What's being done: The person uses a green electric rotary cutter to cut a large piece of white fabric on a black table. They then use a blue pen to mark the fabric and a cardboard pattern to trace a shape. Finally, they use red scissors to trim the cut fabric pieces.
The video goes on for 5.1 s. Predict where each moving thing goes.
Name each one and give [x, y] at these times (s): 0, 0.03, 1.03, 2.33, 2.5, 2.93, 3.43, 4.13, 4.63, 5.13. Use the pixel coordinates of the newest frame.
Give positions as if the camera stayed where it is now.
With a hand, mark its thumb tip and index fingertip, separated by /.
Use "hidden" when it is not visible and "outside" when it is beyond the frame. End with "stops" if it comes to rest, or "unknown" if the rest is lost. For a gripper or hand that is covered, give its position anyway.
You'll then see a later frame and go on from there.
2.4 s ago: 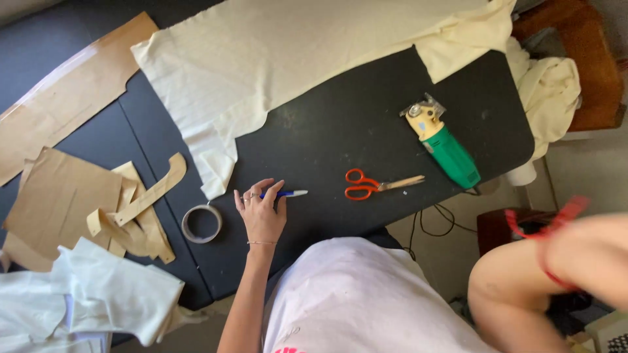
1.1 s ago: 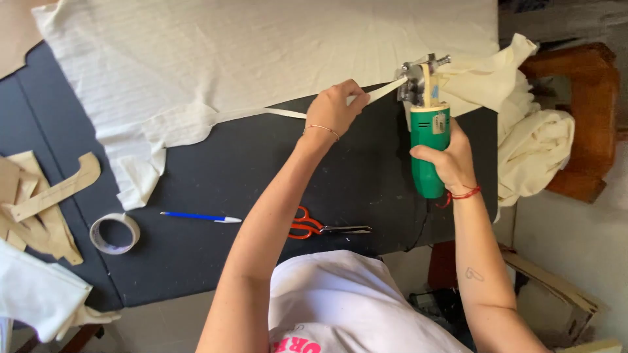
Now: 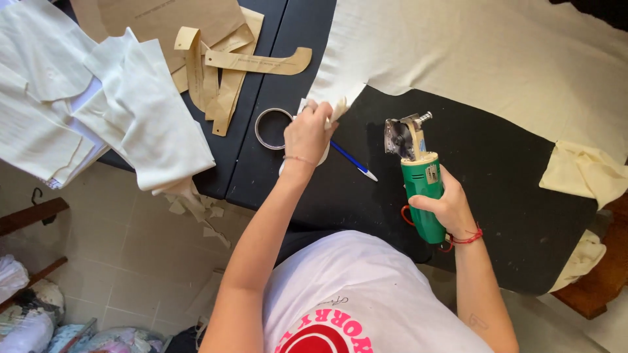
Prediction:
green electric rotary cutter: [420, 181] [417, 179] [483, 219] [398, 205] [391, 203] [436, 201] [504, 216] [500, 225] stops
blue pen: [353, 161] [353, 161] [353, 161] [353, 161] [353, 161] [353, 161] [353, 161] [353, 161] [436, 155] [440, 54]
large white fabric: [461, 54] [459, 53] [439, 71] [439, 71] [439, 71] [439, 71] [456, 74] [466, 66] [491, 50] [477, 31]
long white fabric scrap: [319, 147] [320, 147] [305, 169] [323, 239] [319, 245] [180, 225] hidden hidden hidden hidden
left hand: [335, 125]/[327, 116] [330, 129]/[325, 125] [307, 165]/[301, 159] [331, 230]/[330, 239] [328, 235]/[327, 243] [180, 230]/[171, 230] [322, 183]/[336, 164] [350, 160]/[345, 149] [375, 0]/[380, 6] outside
right hand: [406, 201]/[416, 177] [405, 199]/[415, 175] [458, 230]/[480, 216] [401, 236]/[390, 202] [389, 233]/[379, 197] [420, 233]/[427, 205] [480, 231]/[515, 226] [371, 180]/[374, 172] [422, 148]/[429, 155] [436, 44]/[430, 43]

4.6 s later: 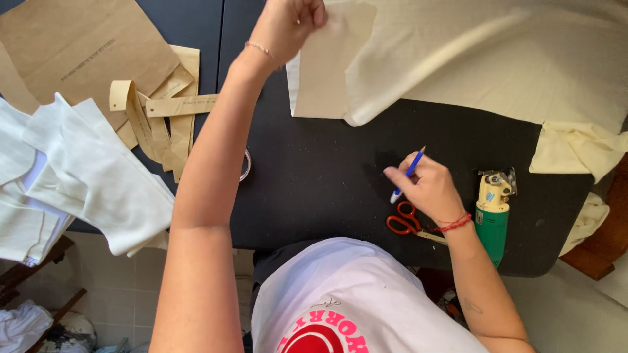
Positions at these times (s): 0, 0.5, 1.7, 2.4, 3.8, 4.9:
blue pen: [408, 174] [395, 64] [393, 126] [376, 105] [358, 175] [345, 153]
large white fabric: [451, 54] [436, 38] [445, 113] [435, 109] [420, 119] [420, 119]
cardboard pattern with curved tip: [186, 105] [186, 105] [186, 105] [186, 105] [186, 105] [267, 122]
wide tapered cardboard pattern: [182, 126] [182, 126] [182, 126] [182, 126] [185, 120] [216, 114]
left hand: [310, 24]/[315, 32] outside [299, 145]/[295, 134] [297, 128]/[287, 128] [193, 142]/[165, 134] [244, 160]/[243, 163]
right hand: [390, 172]/[399, 178] [387, 62]/[381, 59] [375, 135]/[378, 127] [354, 122]/[361, 118] [344, 184]/[341, 186] [326, 167]/[316, 160]

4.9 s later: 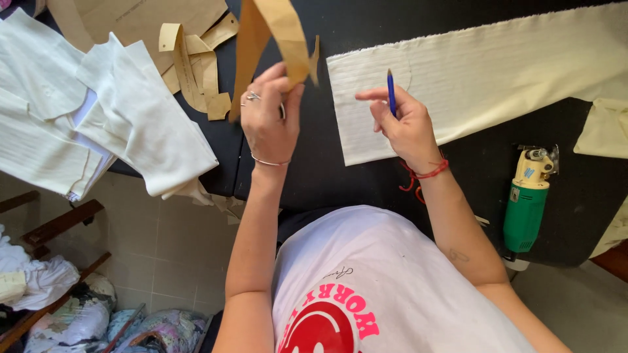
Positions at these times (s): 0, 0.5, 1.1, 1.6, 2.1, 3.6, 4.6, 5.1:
blue pen: [391, 96] [401, 142] [430, 108] [357, 42] [344, 89] [302, 120] stops
cardboard pattern with curved tip: [314, 61] [324, 91] stops
wide tapered cardboard pattern: [275, 29] [404, 74] [405, 123] [315, 95] [289, 92] stops
curled cardboard pattern: [180, 61] [180, 61] [180, 61] [172, 44] [224, 50] [233, 43] stops
notched cardboard pattern strip: [212, 88] [212, 88] [212, 88] [199, 62] [273, 79] [237, 102] stops
large brown paper pattern: [137, 18] [137, 18] [137, 18] [137, 18] [137, 18] [62, 25] [104, 24] [99, 19]
left hand: [296, 83]/[293, 87] [380, 133]/[380, 116] [368, 110]/[363, 119] [216, 72]/[186, 50] [278, 85]/[267, 56] [110, 69]/[97, 81] [127, 79]/[136, 69] [164, 64]/[140, 44]
right hand: [375, 100]/[363, 98] [398, 95]/[380, 78] [408, 113]/[397, 95] [331, 59]/[340, 51] [330, 111]/[339, 93] [298, 140]/[300, 93] stops

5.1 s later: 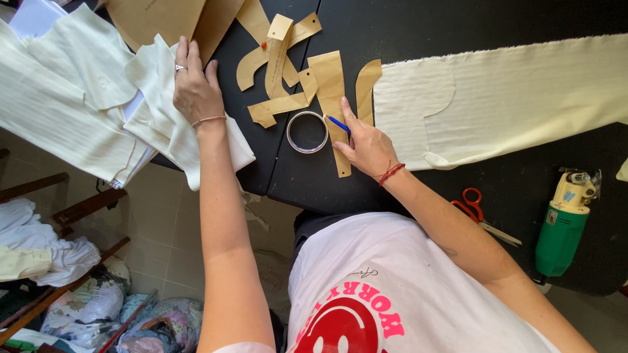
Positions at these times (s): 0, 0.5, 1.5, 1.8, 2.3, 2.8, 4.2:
blue pen: [341, 126] [341, 124] [494, 136] [447, 128] [426, 128] [415, 130] [416, 150]
wide tapered cardboard pattern: [332, 106] [332, 106] [332, 106] [332, 106] [332, 106] [327, 87] [316, 100]
slim tapered cardboard pattern: [253, 20] [253, 20] [374, 97] [422, 129] [410, 119] [403, 110] [401, 115]
large brown paper pattern: [167, 20] [130, 14] [234, 12] stops
left hand: [212, 63]/[193, 44] [174, 49]/[166, 44] outside [417, 106]/[427, 101] [409, 90]/[421, 61] [357, 109]/[365, 72] [399, 131]/[407, 93]
right hand: [334, 145]/[342, 99] [335, 144]/[343, 98] [469, 134]/[470, 123] [422, 133]/[436, 119] [405, 141]/[415, 139] [398, 139]/[411, 131] [401, 164]/[409, 160]

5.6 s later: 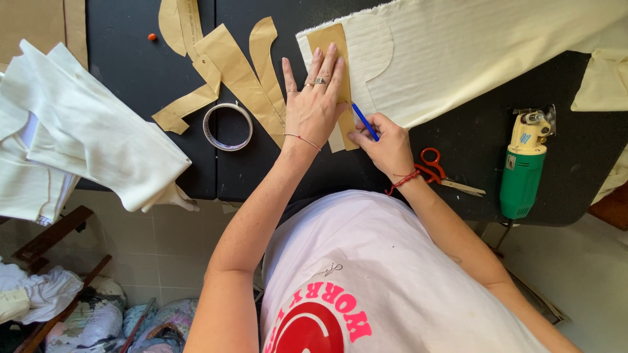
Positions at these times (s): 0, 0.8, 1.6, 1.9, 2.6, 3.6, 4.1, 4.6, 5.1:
green electric rotary cutter: [524, 163] [524, 163] [524, 163] [524, 163] [524, 163] [533, 167] [440, 225] [359, 210] [346, 199]
blue pen: [365, 122] [396, 74] [373, 60] [378, 59] outside [441, 103] stops
slim tapered cardboard pattern: [339, 83] [339, 86] [338, 88] [339, 85] [339, 88] [273, 66] [237, 104] stops
left hand: [343, 101]/[341, 57] [341, 106]/[343, 45] [334, 90]/[341, 49] [340, 111]/[339, 64] [340, 89]/[344, 53] [282, 127]/[278, 95] [330, 159]/[325, 156] [324, 153]/[320, 156] [320, 155]/[314, 160]
right hand: [350, 136]/[359, 132] [403, 78]/[403, 55] [351, 43]/[350, 38] [354, 42]/[353, 38] [313, 11]/[309, 12] [508, 170]/[542, 163] [418, 230]/[427, 209] [335, 210]/[365, 194] [323, 197]/[357, 187]

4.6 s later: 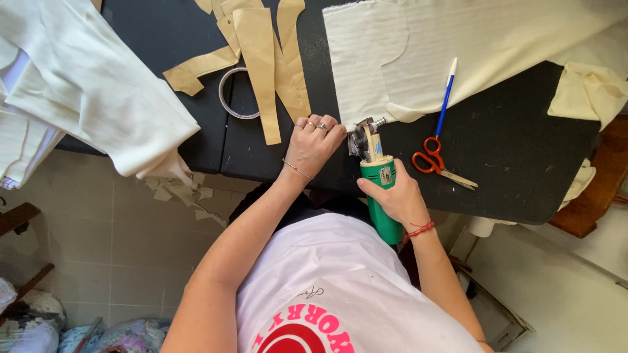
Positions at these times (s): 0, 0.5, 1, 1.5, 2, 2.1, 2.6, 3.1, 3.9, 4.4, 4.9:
green electric rotary cutter: [379, 181] [364, 168] [352, 133] [341, 84] [331, 52] [334, 56] [420, 191] [416, 175] [408, 159] [400, 130] [395, 103]
large white fabric: [471, 41] [471, 42] [474, 35] [485, 32] stops
narrow white fabric strip: hidden hidden [341, 105] [336, 83] [333, 84] [329, 91] [322, 108] stops
left hand: [344, 127]/[338, 131] [340, 129]/[332, 134] [337, 135]/[329, 138] [334, 140]/[327, 142] [328, 140]/[323, 145] [318, 149]/[312, 152] [364, 146]/[377, 128] [371, 150]/[377, 122] [369, 149]/[375, 122] stops
right hand: [354, 183]/[379, 173] [345, 167]/[374, 162] [334, 128]/[364, 122] [325, 84]/[356, 81] [329, 51]/[342, 50] [334, 65]/[348, 53] [395, 188]/[416, 175] [386, 170]/[410, 158] [382, 155]/[406, 148] [375, 123]/[399, 117] [368, 97]/[394, 93]

